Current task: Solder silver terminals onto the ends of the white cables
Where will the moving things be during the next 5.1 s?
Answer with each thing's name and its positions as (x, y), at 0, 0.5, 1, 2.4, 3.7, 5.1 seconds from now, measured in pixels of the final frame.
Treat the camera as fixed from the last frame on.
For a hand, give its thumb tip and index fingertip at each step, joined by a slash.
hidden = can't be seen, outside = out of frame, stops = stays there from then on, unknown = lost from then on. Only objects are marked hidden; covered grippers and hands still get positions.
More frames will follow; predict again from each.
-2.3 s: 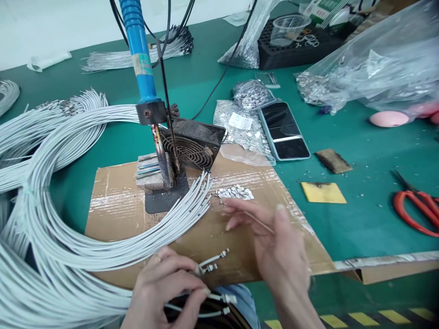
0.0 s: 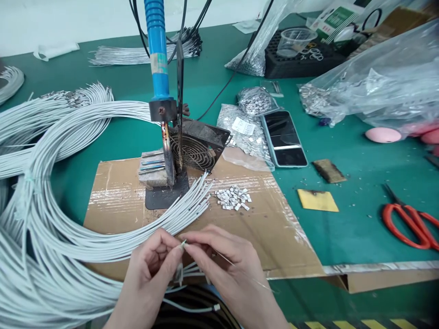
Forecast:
white cable: (180, 246) (187, 256) (187, 262) (169, 260) (167, 268) (166, 268)
small silver terminal: (186, 243) (218, 241) (192, 260) (191, 252) (189, 254) (188, 262)
thin solder wire: (237, 266) (258, 249) (264, 297) (242, 272) (243, 292) (230, 264)
left hand: (188, 241)/(181, 263) (191, 249)/(183, 274) (189, 253)/(180, 279) (181, 251)/(181, 264) (185, 259)/(184, 272) (187, 255)/(177, 273)
right hand: (187, 244)/(177, 244) (210, 230)/(201, 239) (200, 258)/(186, 255) (192, 253)/(182, 254) (199, 257)/(185, 259) (185, 257)/(182, 262)

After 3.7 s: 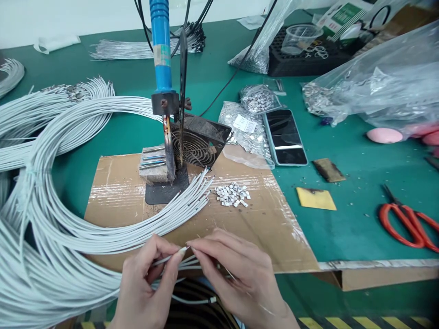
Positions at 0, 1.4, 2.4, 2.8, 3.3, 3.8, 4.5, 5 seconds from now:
white cable: (166, 260) (166, 259) (181, 245) (182, 244) (160, 253) (161, 253) (165, 251) (177, 238)
small silver terminal: (188, 247) (186, 254) (186, 248) (187, 243) (200, 237) (189, 243) (187, 242) (213, 238)
thin solder wire: (240, 283) (228, 257) (222, 261) (234, 290) (251, 251) (240, 257) (231, 267) (262, 263)
left hand: (184, 251)/(182, 264) (186, 248)/(176, 265) (182, 242)/(180, 263) (189, 237)/(180, 251) (188, 240)/(179, 247) (188, 238)/(179, 243) (185, 231)/(180, 243) (177, 228)/(173, 238)
right hand: (198, 249)/(184, 251) (184, 250)/(181, 255) (186, 245)/(182, 253) (197, 249)/(182, 250) (201, 233)/(193, 234) (189, 242)/(185, 240) (188, 242)/(183, 248) (213, 236)/(205, 235)

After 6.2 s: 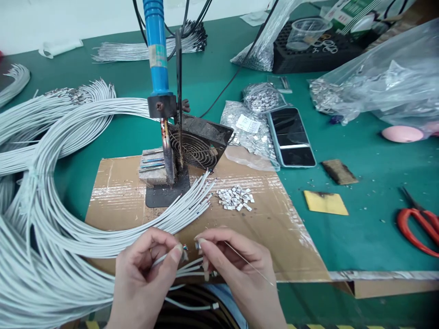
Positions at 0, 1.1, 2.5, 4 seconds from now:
white cable: (161, 260) (160, 242) (150, 202) (149, 201)
small silver terminal: (198, 245) (189, 233) (174, 189) (174, 188)
thin solder wire: (248, 262) (229, 248) (218, 218) (217, 217)
left hand: (185, 248)/(178, 253) (182, 234)/(178, 240) (171, 190)/(168, 193) (170, 191)/(166, 194)
right hand: (198, 240)/(197, 243) (214, 226)/(194, 216) (192, 195)/(195, 209) (190, 194)/(194, 209)

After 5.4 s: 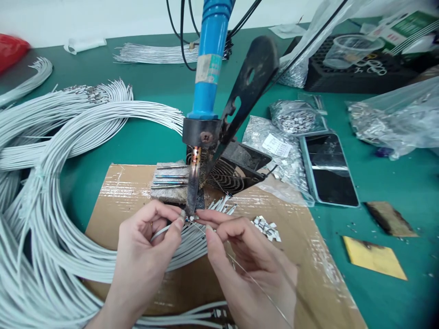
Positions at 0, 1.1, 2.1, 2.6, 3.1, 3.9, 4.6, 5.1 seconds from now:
right hand: (207, 228)/(213, 250) (206, 227)/(210, 247) (206, 226)/(210, 247) (204, 231)/(209, 249) (205, 228)/(209, 247) (204, 227)/(208, 245) stops

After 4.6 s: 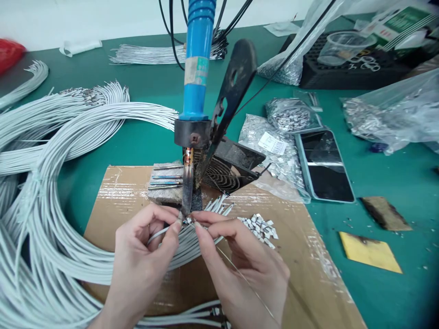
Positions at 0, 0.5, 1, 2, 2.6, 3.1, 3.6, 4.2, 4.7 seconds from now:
white cable: (158, 233) (158, 234) (160, 234) (159, 235) (160, 234) (160, 234) (160, 234) (167, 266) (193, 296)
small silver terminal: (189, 220) (189, 220) (189, 220) (190, 219) (190, 219) (190, 219) (190, 219) (196, 248) (202, 285)
thin solder wire: (240, 274) (241, 275) (239, 274) (238, 276) (238, 276) (238, 276) (238, 276) (250, 293) outside
left hand: (177, 219)/(179, 228) (178, 222)/(179, 229) (183, 222)/(178, 227) (184, 219)/(178, 226) (184, 219)/(178, 227) (187, 220)/(178, 227) (184, 218)/(177, 226) (194, 249)/(187, 256) (214, 302)/(193, 300)
right hand: (200, 227)/(203, 244) (200, 226)/(203, 244) (199, 225)/(202, 242) (199, 226)/(202, 242) (198, 224)/(199, 239) (198, 225)/(201, 240) (198, 225)/(198, 240) (207, 234)/(204, 251) (207, 262)/(206, 284)

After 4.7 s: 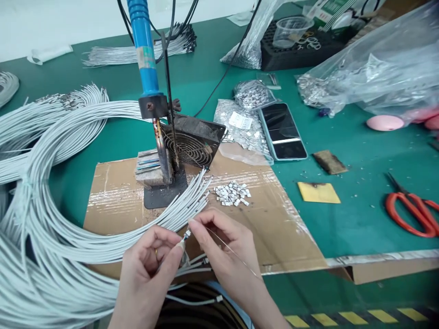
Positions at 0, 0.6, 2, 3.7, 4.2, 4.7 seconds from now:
white cable: (181, 243) (187, 256) hidden hidden hidden hidden
small silver terminal: (187, 234) (192, 246) hidden hidden hidden hidden
thin solder wire: (233, 252) (244, 269) (416, 227) hidden hidden (383, 247)
yellow sponge pad: (318, 192) (318, 192) (307, 190) (236, 201) (319, 189) (319, 189)
white cable: hidden hidden hidden hidden (121, 253) outside
left hand: (196, 241)/(182, 248) (202, 257)/(187, 260) outside (141, 225)/(144, 214) (131, 240)/(132, 242) outside/(185, 303)
right hand: (190, 218)/(192, 236) (196, 231)/(198, 250) (310, 181)/(331, 182) (236, 197)/(249, 189) unknown

